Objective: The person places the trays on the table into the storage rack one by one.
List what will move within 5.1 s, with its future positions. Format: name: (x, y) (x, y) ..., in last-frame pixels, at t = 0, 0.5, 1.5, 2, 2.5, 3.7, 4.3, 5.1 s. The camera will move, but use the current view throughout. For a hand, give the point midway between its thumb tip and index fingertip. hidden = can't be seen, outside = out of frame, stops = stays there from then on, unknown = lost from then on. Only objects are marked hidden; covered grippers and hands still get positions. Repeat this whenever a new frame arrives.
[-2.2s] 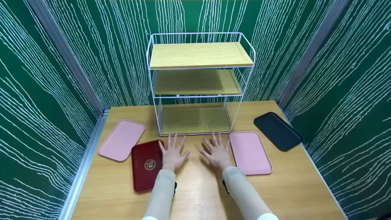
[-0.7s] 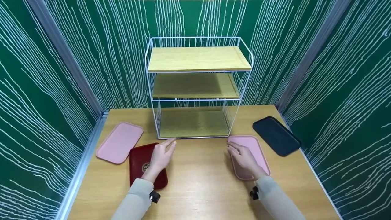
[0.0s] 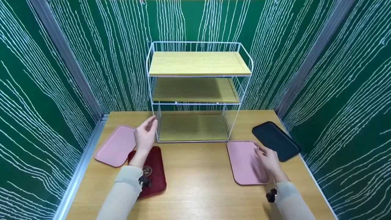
left hand: (164, 117) (153, 95) (159, 84) stops
right hand: (263, 144) (287, 147) (300, 155) (297, 156) unknown

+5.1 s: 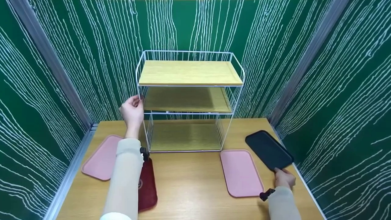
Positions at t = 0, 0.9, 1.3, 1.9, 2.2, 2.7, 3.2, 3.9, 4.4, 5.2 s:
black rectangular tray: (269, 150) (270, 151) (270, 151) (270, 151) (270, 151) (271, 150) (272, 147) (273, 134) (275, 125) (277, 109)
right hand: (287, 167) (287, 168) (288, 168) (288, 168) (288, 168) (287, 167) (287, 165) (288, 153) (289, 147) (288, 132)

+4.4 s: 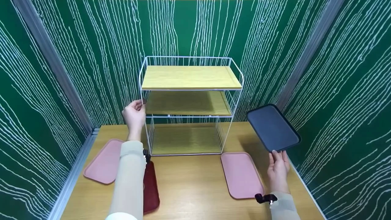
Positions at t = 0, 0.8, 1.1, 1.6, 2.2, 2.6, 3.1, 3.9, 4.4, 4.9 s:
black rectangular tray: (274, 128) (275, 111) (276, 107) (275, 97) (277, 89) (267, 85) (248, 84) (220, 84) (216, 84) (215, 85)
right hand: (287, 149) (286, 134) (287, 131) (285, 124) (287, 117) (280, 115) (265, 114) (237, 112) (233, 110) (228, 108)

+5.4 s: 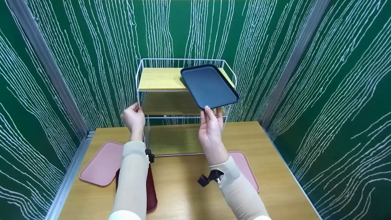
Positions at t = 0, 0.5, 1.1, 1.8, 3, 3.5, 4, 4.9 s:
black rectangular tray: (210, 86) (209, 86) (209, 85) (209, 85) (207, 82) (206, 81) stops
right hand: (221, 105) (219, 101) (214, 101) (243, 95) (233, 91) (231, 90) stops

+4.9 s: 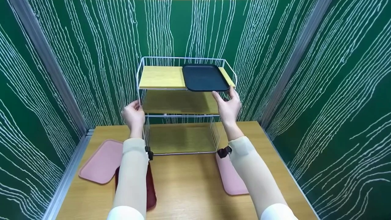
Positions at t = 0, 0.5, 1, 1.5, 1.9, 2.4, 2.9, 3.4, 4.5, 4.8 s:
right hand: (230, 87) (230, 87) (231, 87) (236, 101) (235, 126) (246, 147) (254, 162) (262, 170) (261, 178) (261, 179)

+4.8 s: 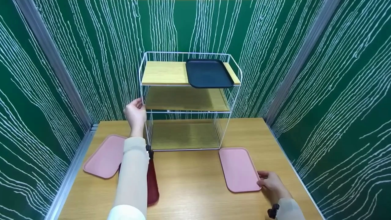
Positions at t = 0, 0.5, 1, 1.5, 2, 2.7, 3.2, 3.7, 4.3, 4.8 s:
pink rectangular tray: (240, 170) (240, 170) (240, 170) (241, 170) (240, 170) (238, 171) (237, 165) (232, 162) (227, 157) (222, 154)
right hand: (265, 177) (265, 177) (266, 177) (266, 176) (267, 176) (265, 175) (263, 170) (260, 166) (254, 160) (250, 156)

